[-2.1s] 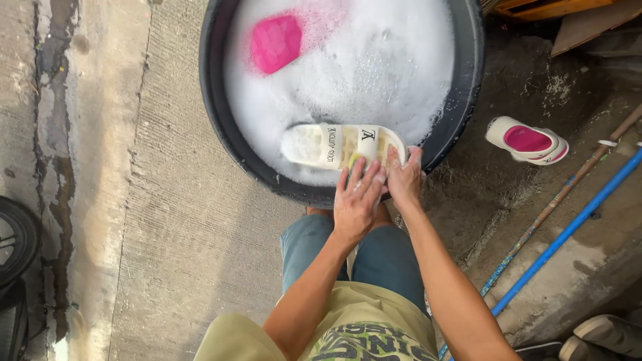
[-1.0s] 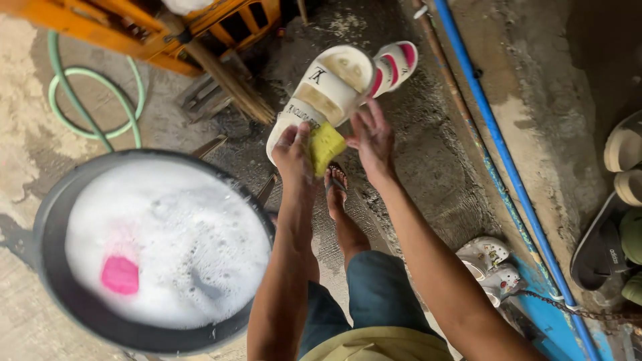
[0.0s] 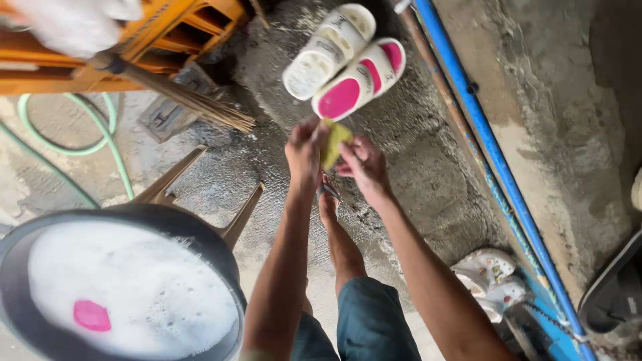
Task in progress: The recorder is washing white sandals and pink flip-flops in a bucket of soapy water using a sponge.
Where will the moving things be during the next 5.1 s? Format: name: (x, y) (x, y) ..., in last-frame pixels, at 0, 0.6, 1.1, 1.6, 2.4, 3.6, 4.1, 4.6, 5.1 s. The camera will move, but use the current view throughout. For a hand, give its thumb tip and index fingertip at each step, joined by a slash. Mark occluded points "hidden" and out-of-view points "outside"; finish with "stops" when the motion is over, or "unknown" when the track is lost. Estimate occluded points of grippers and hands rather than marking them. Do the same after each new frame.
yellow sponge: (334, 142) (170, 251) (93, 296) (105, 299) (124, 305) (131, 263) (115, 247) (101, 242) (105, 244)
pink insole: (91, 315) (91, 315) (91, 315) (98, 218) (116, 279) (150, 254) (159, 249) (139, 278) (165, 263)
left hand: (321, 127)/(318, 121) (159, 253)/(154, 249) (82, 307)/(81, 299) (75, 309)/(75, 289) (118, 316)/(115, 302) (141, 266)/(132, 259) (112, 254)/(119, 248) (107, 247)/(111, 241) (107, 251)/(117, 244)
right hand: (343, 143)/(344, 135) (168, 265)/(174, 247) (142, 243)/(163, 214) (112, 237)/(85, 220) (96, 284)/(117, 292) (115, 267)/(144, 246) (128, 252)/(163, 261) (128, 272)/(135, 312) (125, 271)/(159, 276)

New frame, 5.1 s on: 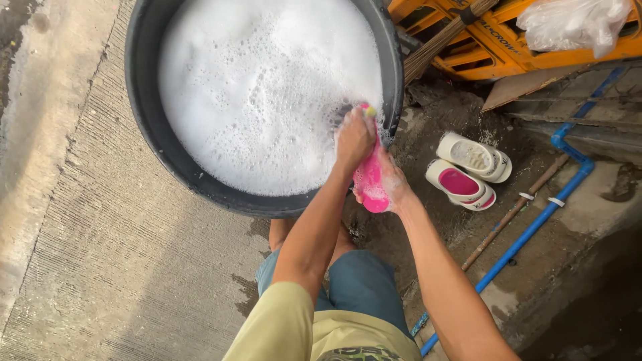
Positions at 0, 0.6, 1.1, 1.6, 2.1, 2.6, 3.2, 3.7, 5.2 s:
yellow sponge: (369, 111) (368, 160) (368, 158) (368, 156) (358, 123) (365, 122) (374, 121) (368, 140) (372, 162)
pink insole: (372, 160) (370, 167) (361, 155) (359, 151) (363, 160) (366, 165) (371, 167) (370, 171) (362, 179)
left hand: (371, 117)/(363, 115) (368, 153)/(361, 154) (370, 164)/(363, 165) (367, 153)/(361, 155) (359, 118)/(349, 121) (307, 127)/(310, 134) (377, 122)/(368, 119) (368, 132)/(359, 132) (375, 166)/(371, 160)
right hand: (382, 145)/(360, 158) (385, 154)/(365, 152) (385, 152)/(366, 154) (384, 149)/(363, 152) (378, 148)/(361, 155) (373, 171)/(368, 158) (374, 158)/(365, 153) (384, 157)/(365, 159) (353, 184)/(354, 165)

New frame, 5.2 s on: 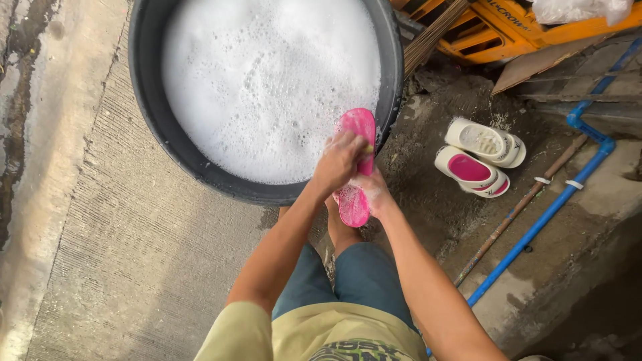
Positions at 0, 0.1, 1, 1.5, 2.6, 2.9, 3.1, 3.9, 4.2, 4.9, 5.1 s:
yellow sponge: (366, 148) (368, 121) (354, 113) (359, 141) (367, 156) hidden hidden hidden (292, 111) (345, 170) hidden
pink insole: (358, 166) (360, 165) (352, 169) (370, 165) (372, 163) (365, 158) (365, 166) (364, 167) (351, 146) (349, 146) (377, 172)
left hand: (369, 152)/(365, 147) (372, 121)/(365, 118) (356, 117)/(350, 114) (360, 145)/(356, 137) (370, 161)/(360, 160) (368, 168)/(360, 164) (362, 121)/(354, 121) (365, 152)/(357, 149) (294, 112)/(286, 111) (343, 174)/(337, 165) (370, 181)/(365, 174)
right hand: (348, 172)/(349, 153) (346, 170)/(343, 165) (343, 169)/(340, 163) (373, 157)/(372, 148) (381, 151)/(361, 154) (380, 152)/(361, 172) (379, 144)/(359, 145) (375, 148)/(350, 155) (340, 142)/(366, 122) (369, 129)/(341, 128) (400, 158)/(366, 157)

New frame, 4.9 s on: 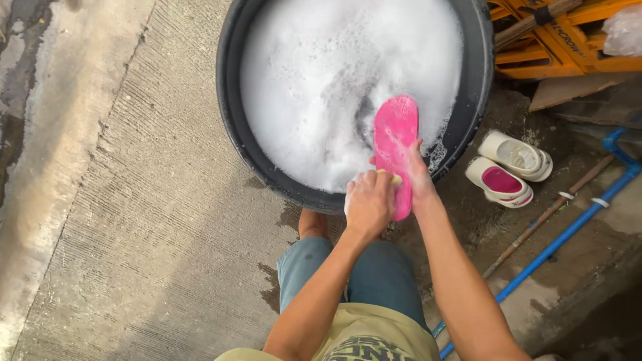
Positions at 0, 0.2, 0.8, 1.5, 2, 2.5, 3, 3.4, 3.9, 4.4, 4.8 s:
yellow sponge: (395, 180) hidden hidden hidden (406, 168) (407, 184) hidden hidden hidden (377, 150) (350, 130)
pink insole: (396, 155) (423, 183) (434, 199) (416, 195) (413, 192) (414, 192) (412, 194) (415, 199) (407, 198) (396, 168) (381, 169)
left hand: (392, 185)/(386, 175) (419, 194)/(414, 186) (442, 168)/(431, 165) (412, 153)/(403, 151) (406, 171)/(400, 167) (404, 188)/(402, 178) (404, 158)/(400, 157) (408, 158)/(404, 157) (401, 145)/(394, 144) (374, 154)/(375, 155) (384, 169)/(380, 164)
right hand: (422, 140)/(387, 136) (449, 171)/(411, 166) (443, 191)/(430, 180) (431, 175)/(407, 168) (429, 172)/(403, 171) (429, 171)/(404, 170) (427, 171)/(400, 170) (430, 174)/(405, 172) (419, 174)/(395, 183) (405, 161)/(389, 160) (394, 164)/(374, 159)

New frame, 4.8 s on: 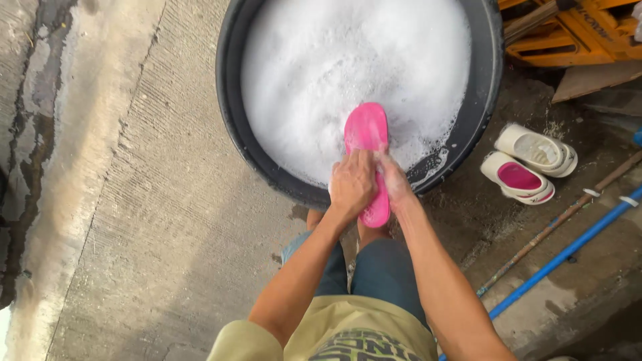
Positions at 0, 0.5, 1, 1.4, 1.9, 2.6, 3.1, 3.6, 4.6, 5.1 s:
yellow sponge: (341, 121) (311, 97) (332, 96) (318, 83) (370, 115) (415, 136) (451, 152) (439, 166) (437, 150) (442, 120)
pink insole: (372, 160) (352, 133) (382, 99) (366, 125) (374, 109) (441, 106) (452, 115) (441, 105) stops
left hand: (371, 160)/(368, 155) (316, 98)/(314, 101) (329, 96)/(323, 92) (328, 90)/(317, 79) (368, 121)/(362, 122) (357, 132)/(347, 133) (452, 160)/(446, 145) (437, 173)/(430, 157) (439, 162)/(439, 153) (453, 132)/(449, 123)
right hand: (385, 155)/(365, 151) (351, 123)/(349, 123) (425, 101)/(376, 101) (398, 116)/(370, 120) (389, 132)/(381, 121) (438, 144)/(437, 132) (471, 142)/(470, 147) (459, 133)/(458, 140) (455, 133)/(450, 143) (455, 136)/(452, 139)

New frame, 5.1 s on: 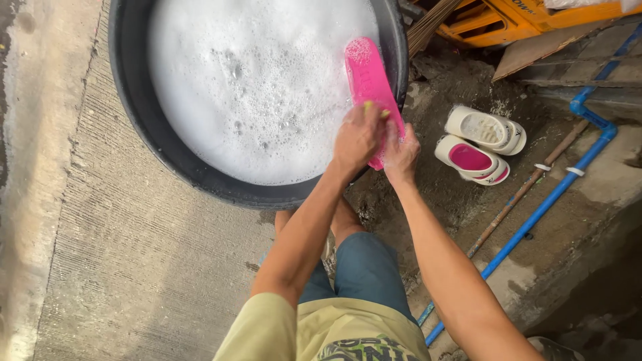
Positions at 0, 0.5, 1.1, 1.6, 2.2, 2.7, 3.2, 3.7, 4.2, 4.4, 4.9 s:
yellow sponge: (374, 108) (370, 114) (379, 118) (367, 128) (370, 124) (315, 128) (371, 131) (363, 125) (371, 104) (369, 117) (367, 125)
pink insole: (372, 96) (374, 100) (376, 98) (375, 98) (380, 101) (377, 104) (377, 99) (373, 100) (375, 97) (376, 103) (377, 108)
left hand: (386, 120)/(381, 111) (378, 122)/(373, 112) (388, 123)/(378, 118) (371, 135)/(363, 130) (377, 130)/(370, 127) (315, 132)/(314, 130) (378, 140)/(367, 124) (365, 131)/(363, 119) (392, 121)/(380, 108) (374, 130)/(369, 116) (372, 131)/(366, 123)
right hand: (388, 123)/(390, 126) (391, 122)/(393, 129) (381, 131)/(391, 134) (394, 124)/(395, 130) (401, 123)/(397, 131) (400, 126)/(396, 131) (400, 124)/(398, 131) (393, 124)/(391, 135) stops

